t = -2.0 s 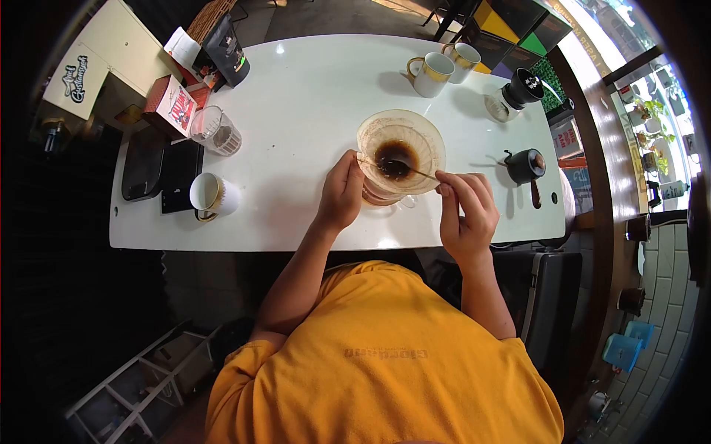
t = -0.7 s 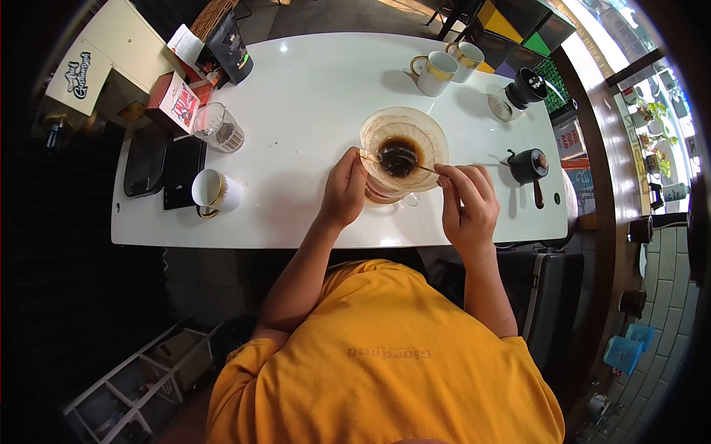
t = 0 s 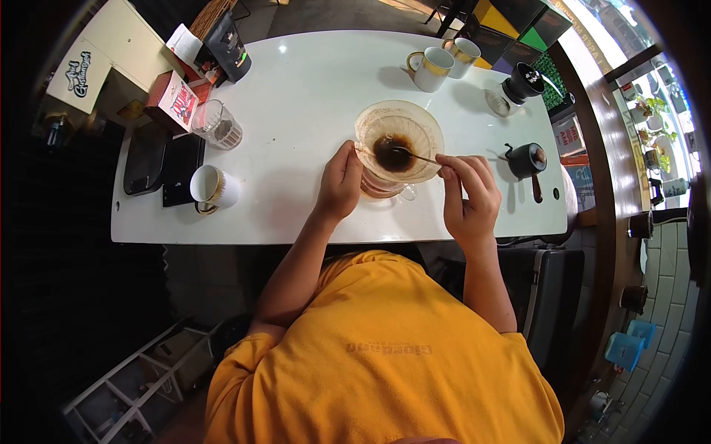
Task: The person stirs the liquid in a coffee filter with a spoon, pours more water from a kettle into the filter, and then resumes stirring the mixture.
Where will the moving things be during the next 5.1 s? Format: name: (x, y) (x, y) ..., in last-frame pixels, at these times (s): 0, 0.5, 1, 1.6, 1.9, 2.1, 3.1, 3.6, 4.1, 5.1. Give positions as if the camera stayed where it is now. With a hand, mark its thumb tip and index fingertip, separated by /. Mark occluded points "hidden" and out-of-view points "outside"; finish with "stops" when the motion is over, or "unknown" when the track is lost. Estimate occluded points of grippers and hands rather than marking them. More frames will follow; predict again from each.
metal spoon: (420, 157) (418, 160) (422, 138) (419, 153) (417, 159) (424, 151) (423, 164) (418, 171) (422, 175) (418, 156)
right hand: (445, 167)/(442, 157) (440, 169)/(437, 160) (450, 153)/(448, 144) (451, 168)/(447, 159) (442, 169)/(438, 159) (448, 165)/(445, 154) (451, 173)/(445, 166) (449, 187)/(446, 176) (452, 193)/(452, 185) (439, 167)/(437, 159)

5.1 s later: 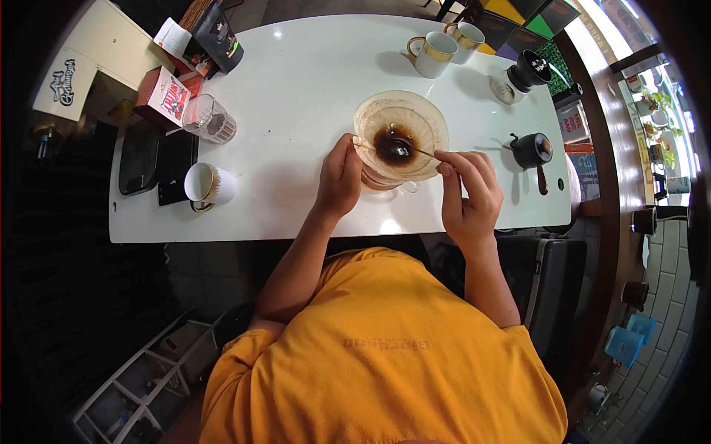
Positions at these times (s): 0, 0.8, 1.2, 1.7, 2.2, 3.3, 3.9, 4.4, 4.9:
metal spoon: (421, 152) (427, 141) (429, 142) (421, 162) (434, 145) (433, 140) (418, 155) (416, 153) (430, 136)
right hand: (444, 164)/(442, 155) (451, 156)/(449, 146) (453, 155)/(451, 144) (450, 174)/(448, 166) (455, 164)/(455, 153) (454, 157)/(454, 145) (444, 171)/(443, 161) (442, 164)/(442, 157) (451, 152)/(453, 142)

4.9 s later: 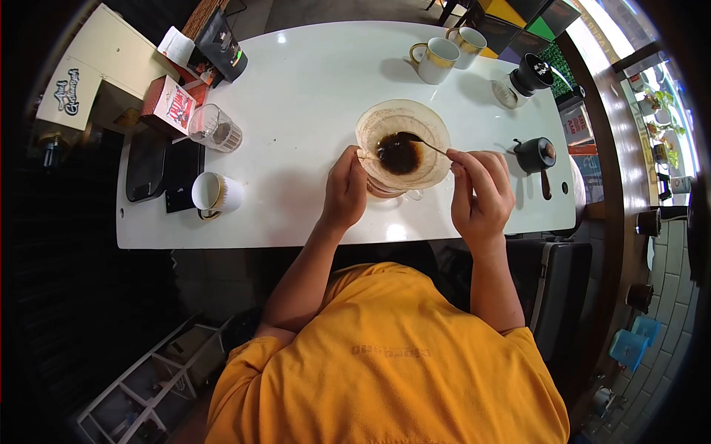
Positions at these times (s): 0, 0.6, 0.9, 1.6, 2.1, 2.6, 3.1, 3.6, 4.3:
metal spoon: (431, 147) (433, 159) (428, 167) (425, 182) (424, 167) (418, 180) (436, 158) (425, 151) (424, 171)
right hand: (453, 162)/(454, 153) (460, 161)/(454, 156) (460, 175)/(455, 169) (456, 197)/(455, 190) (449, 185)/(449, 175) (444, 197)/(445, 186) (459, 178)/(459, 167) (448, 171)/(448, 159) (456, 186)/(453, 175)

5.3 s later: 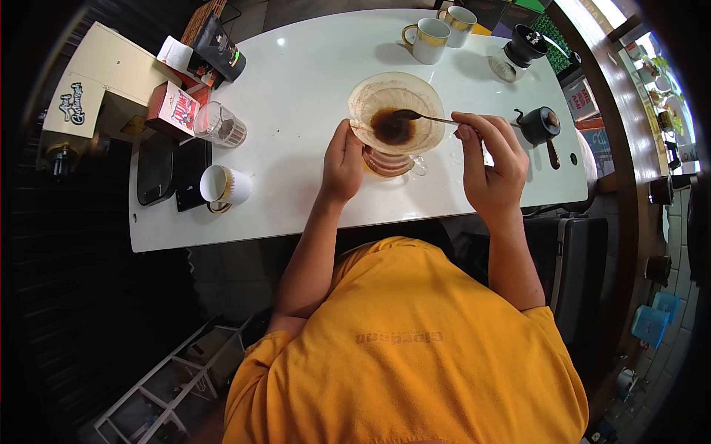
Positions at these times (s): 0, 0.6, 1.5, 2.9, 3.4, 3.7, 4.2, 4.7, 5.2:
black gooseneck kettle: (539, 125) (539, 125) (539, 125) (539, 125) (539, 125) (539, 125) (539, 126) (540, 125) (523, 88)
right hand: (464, 127)/(459, 116) (465, 130)/(461, 118) (470, 128)/(467, 117) (467, 122)/(463, 111) (459, 121)/(456, 111) (467, 138)/(470, 121) (552, 152)/(561, 159) (552, 144)/(541, 151) (547, 119)/(534, 127)

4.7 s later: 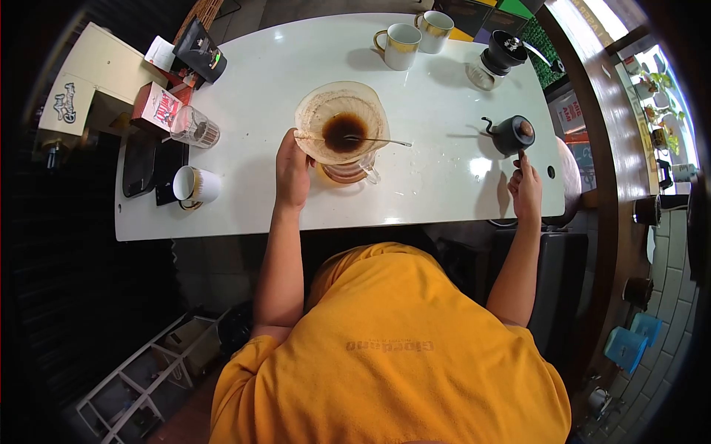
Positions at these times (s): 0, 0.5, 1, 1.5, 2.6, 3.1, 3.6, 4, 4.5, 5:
black gooseneck kettle: (512, 135) (484, 96) (409, 43) (379, 49) (466, 83) (480, 71) (462, 50) (427, 33) (385, 40) (429, 38)
right hand: (523, 156)/(512, 162) (509, 130)/(495, 138) (445, 82)/(441, 94) (428, 86)/(423, 98) (509, 134)/(497, 139) (518, 122)/(505, 128) (497, 95)/(487, 105) (464, 77)/(461, 84) (434, 76)/(430, 85) (465, 80)/(459, 90)

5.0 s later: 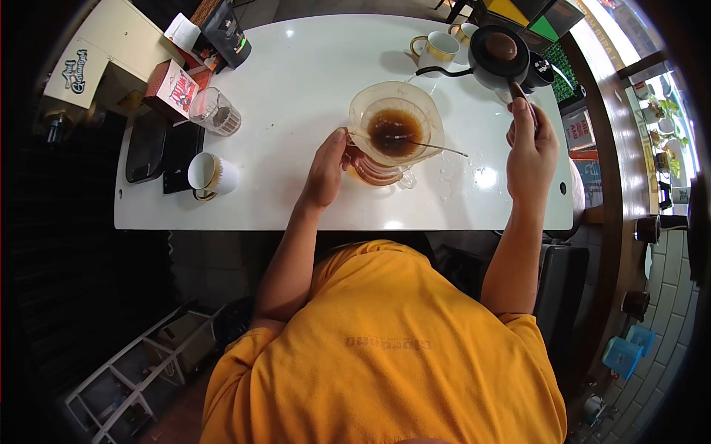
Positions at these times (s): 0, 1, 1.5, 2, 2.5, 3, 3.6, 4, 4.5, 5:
black gooseneck kettle: (499, 58) (495, 92) (462, 74) (459, 58) (497, 84) (497, 111) (486, 118) stops
left hand: (337, 131)/(363, 145) (338, 131)/(362, 146) (336, 134)/(360, 137) (320, 133)/(341, 137) (334, 130)/(356, 133) (342, 135)/(363, 137) (344, 136)/(363, 141) (345, 137)/(362, 144) stops
right hand: (520, 101)/(510, 108) (525, 141)/(512, 144) (496, 122)/(486, 124) (493, 103)/(482, 109) (533, 127)/(517, 132) (518, 143)/(505, 147) (500, 141)/(489, 143) (497, 137)/(485, 138) (500, 144)/(527, 141) (439, 156)/(437, 143)

